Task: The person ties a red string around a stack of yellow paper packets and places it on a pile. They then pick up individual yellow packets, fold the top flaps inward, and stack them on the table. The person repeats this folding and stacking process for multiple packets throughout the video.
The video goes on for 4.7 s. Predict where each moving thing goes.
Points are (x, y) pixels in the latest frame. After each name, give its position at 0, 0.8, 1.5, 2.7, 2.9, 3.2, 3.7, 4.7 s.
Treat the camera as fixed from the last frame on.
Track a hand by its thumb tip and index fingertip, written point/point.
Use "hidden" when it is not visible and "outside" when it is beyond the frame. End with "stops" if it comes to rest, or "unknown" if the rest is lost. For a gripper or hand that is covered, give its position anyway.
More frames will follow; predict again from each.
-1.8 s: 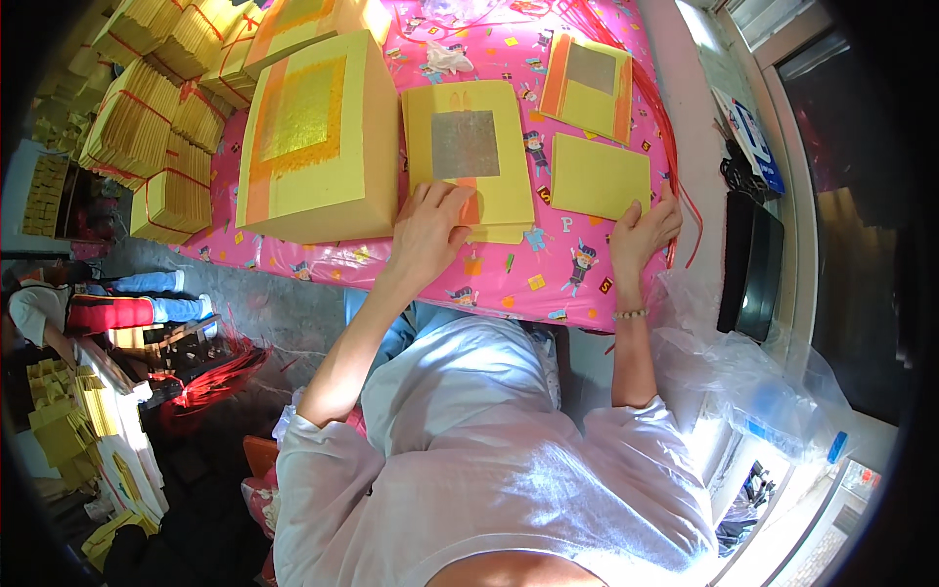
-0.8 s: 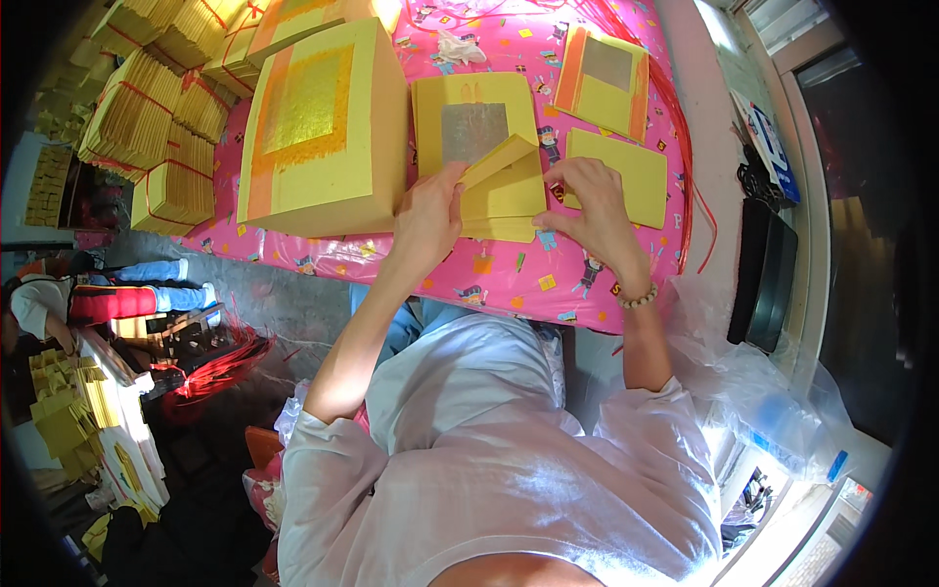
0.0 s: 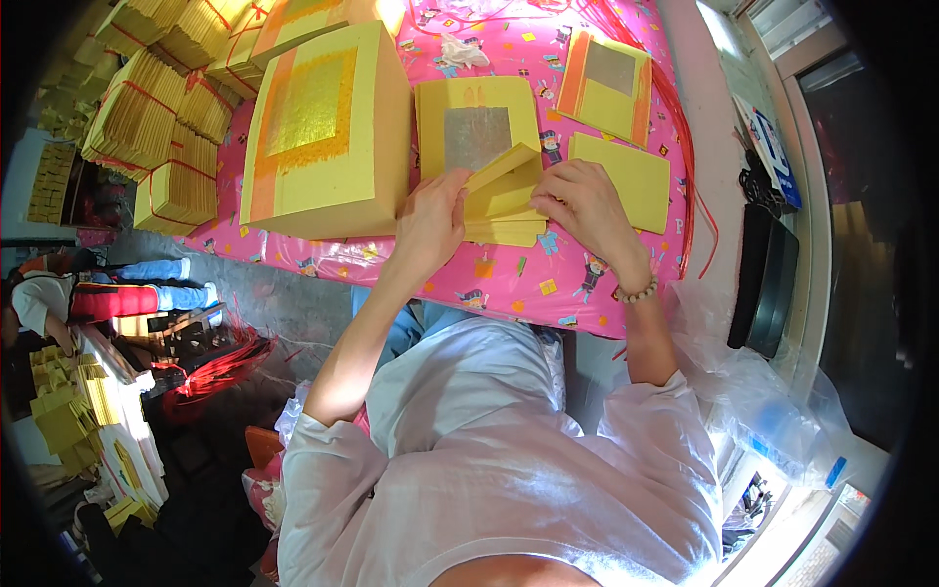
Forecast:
yellow joss paper packet with silver square: (477, 147) (479, 142) (477, 142) (499, 157) (547, 162) (543, 181) (506, 169) (520, 174)
left hand: (461, 192)/(470, 178) (468, 195)/(473, 181) (479, 205)/(482, 177) (452, 191)/(434, 170) (478, 196)/(467, 168) (506, 191)/(497, 163) (491, 174)/(465, 139) (495, 189)/(482, 144)
right hand: (538, 208)/(545, 194) (539, 225)/(549, 183) (525, 186)/(533, 173) (594, 86)/(554, 84) (573, 93)/(530, 79) (513, 132)/(470, 108) (567, 130)/(522, 126) (531, 185)/(529, 153)

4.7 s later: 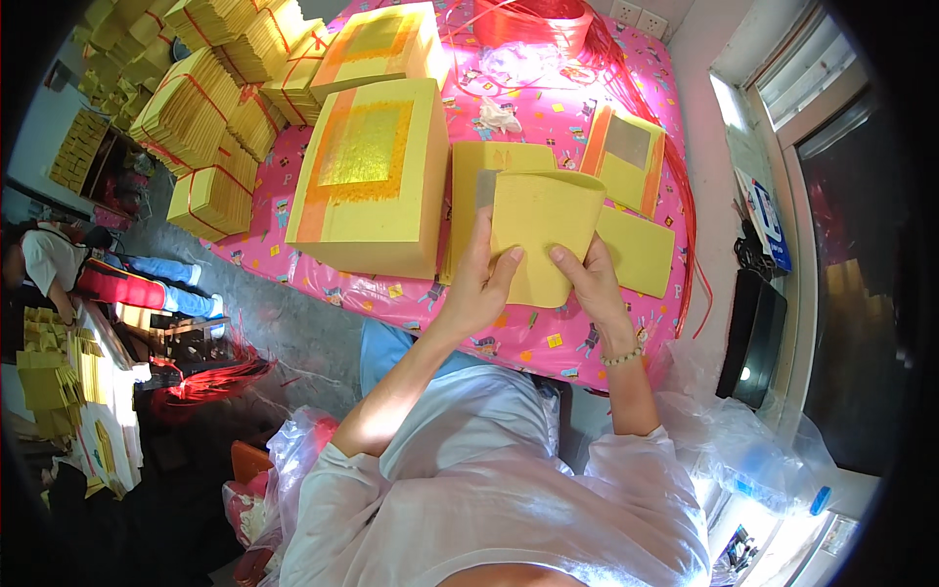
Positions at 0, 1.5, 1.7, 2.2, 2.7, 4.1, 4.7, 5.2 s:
yellow joss paper packet with silver square: (541, 236) (526, 239) (525, 251) (510, 267) (512, 269) (530, 287) (639, 240) (630, 250)
left hand: (520, 247)/(513, 206) (504, 237)/(501, 205) (502, 247)/(498, 214) (490, 260)/(489, 227) (492, 257)/(492, 223) (502, 265)/(503, 234) (613, 457)/(648, 495) (616, 555)/outside
right hand: (551, 247)/(551, 218) (550, 229)/(538, 217) (556, 229)/(546, 217) (558, 229)/(548, 236) (544, 267)/(537, 275) (567, 278)/(569, 258) (670, 271)/(680, 264) (663, 271)/(679, 264)

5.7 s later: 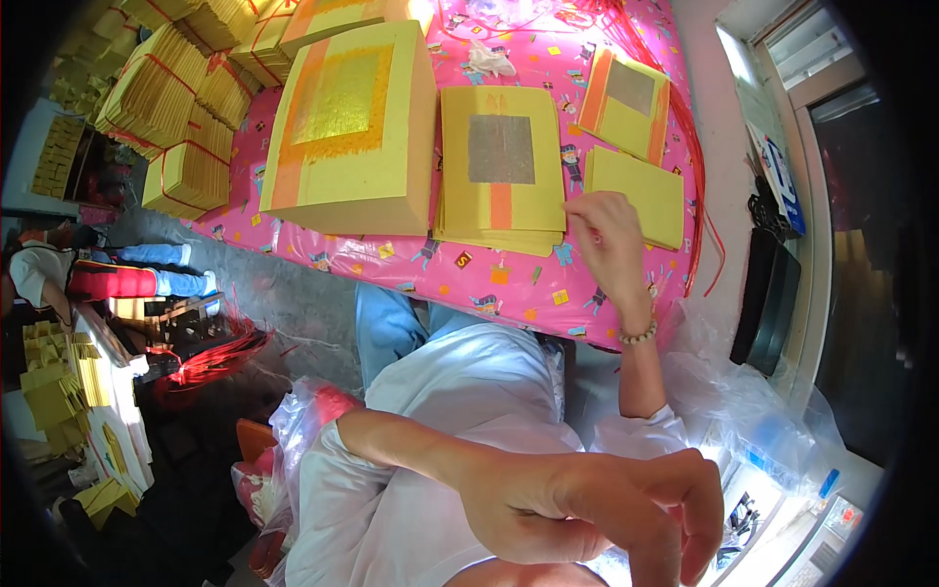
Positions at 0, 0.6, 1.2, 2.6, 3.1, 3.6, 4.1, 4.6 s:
yellow joss paper packet with silver square: (502, 156) (502, 156) (502, 156) (502, 154) (504, 152) (503, 144) (537, 148) (541, 167)
left hand: (637, 541)/outside (627, 534)/outside (548, 234)/(541, 213) (486, 225)/(491, 195) (489, 225)/(492, 196) (484, 212)/(495, 182) (469, 208)/(471, 181) (466, 210)/(451, 183)
right hand: (577, 222)/(579, 204) (541, 228)/(544, 211) (542, 217)/(544, 211) (537, 228)/(542, 206) (534, 219)/(543, 209) (550, 186)/(557, 157) (621, 99)/(578, 90) (618, 94)/(568, 91)

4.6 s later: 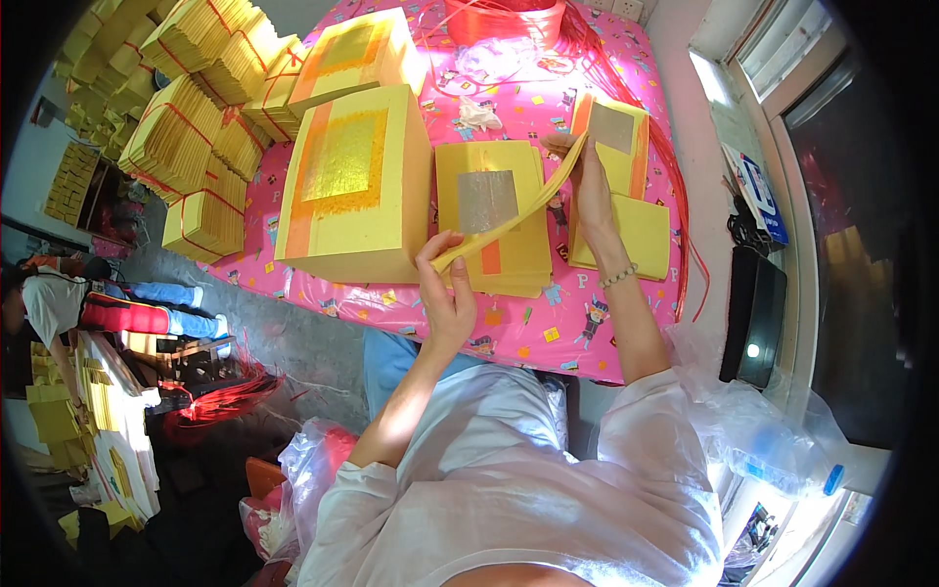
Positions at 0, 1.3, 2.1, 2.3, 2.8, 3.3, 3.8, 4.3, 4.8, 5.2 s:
yellow joss paper packet with silver square: (525, 214) (535, 245) (519, 232) (521, 221) (522, 226) (521, 230) (528, 243) (528, 251) (512, 269) (507, 270)
left hand: (459, 258)/(445, 234) (505, 242)/(488, 221) (496, 217)/(503, 202) (493, 212)/(500, 190) (496, 215)/(502, 192) (500, 212)/(508, 197) (496, 230)/(496, 216) (493, 239)/(495, 222) (485, 248)/(491, 226) (483, 247)/(491, 228)
right hand: (593, 137)/(549, 140) (539, 168)/(492, 178) (531, 218)/(527, 201) (527, 219)/(534, 188) (530, 219)/(534, 193) (532, 213)/(527, 203) (534, 240)/(539, 211) (551, 233)/(544, 219) (553, 235)/(541, 240) (544, 257)/(536, 271)

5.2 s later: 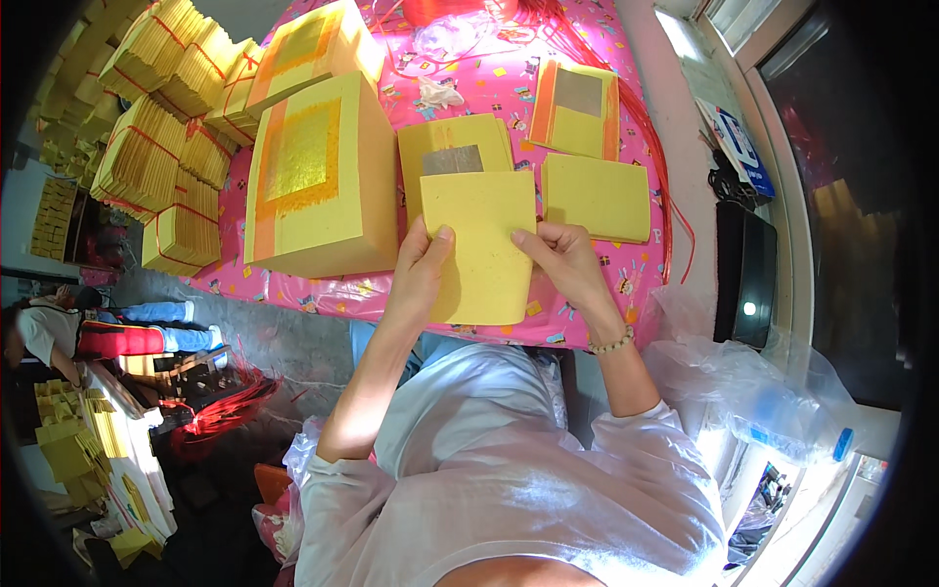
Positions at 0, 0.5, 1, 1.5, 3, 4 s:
yellow joss paper packet with silver square: (478, 247) (478, 234) (482, 219) (507, 240) (597, 187) (597, 187)
yellow joss paper packet with silver square: (453, 156) (453, 156) (453, 156) (453, 156) (453, 156) (432, 182)
left hand: (450, 226)/(457, 205) (446, 213)/(456, 197) (451, 196)/(461, 184) (481, 219)/(474, 204) (457, 254)/(459, 227) (447, 240)/(448, 232)
right hand: (515, 229)/(509, 244) (514, 238)/(507, 250) (516, 251)/(509, 262) (543, 237)/(543, 215) (534, 242)/(514, 221) (504, 244)/(513, 223)

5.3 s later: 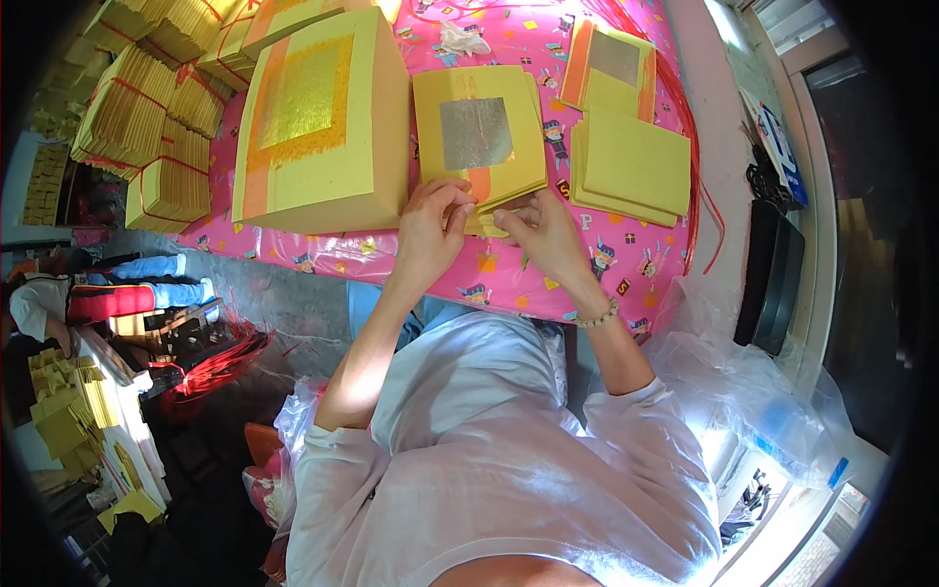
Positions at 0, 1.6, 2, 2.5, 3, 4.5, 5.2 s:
yellow joss paper packet with silver square: (477, 136) (480, 134) (479, 135) (479, 135) (477, 133) (507, 156) (532, 178)
left hand: (463, 205)/(465, 201) (461, 204)/(453, 164) (467, 212)/(492, 186) (490, 226)/(487, 185) (498, 230)/(500, 164) (454, 200)/(430, 183) (508, 180)/(488, 138)
right hand: (499, 215)/(508, 191) (515, 204)/(518, 176) (562, 210)/(554, 183) (551, 219)/(551, 200) (533, 186)/(542, 174) (601, 62)/(546, 68) (529, 75)/(472, 98)

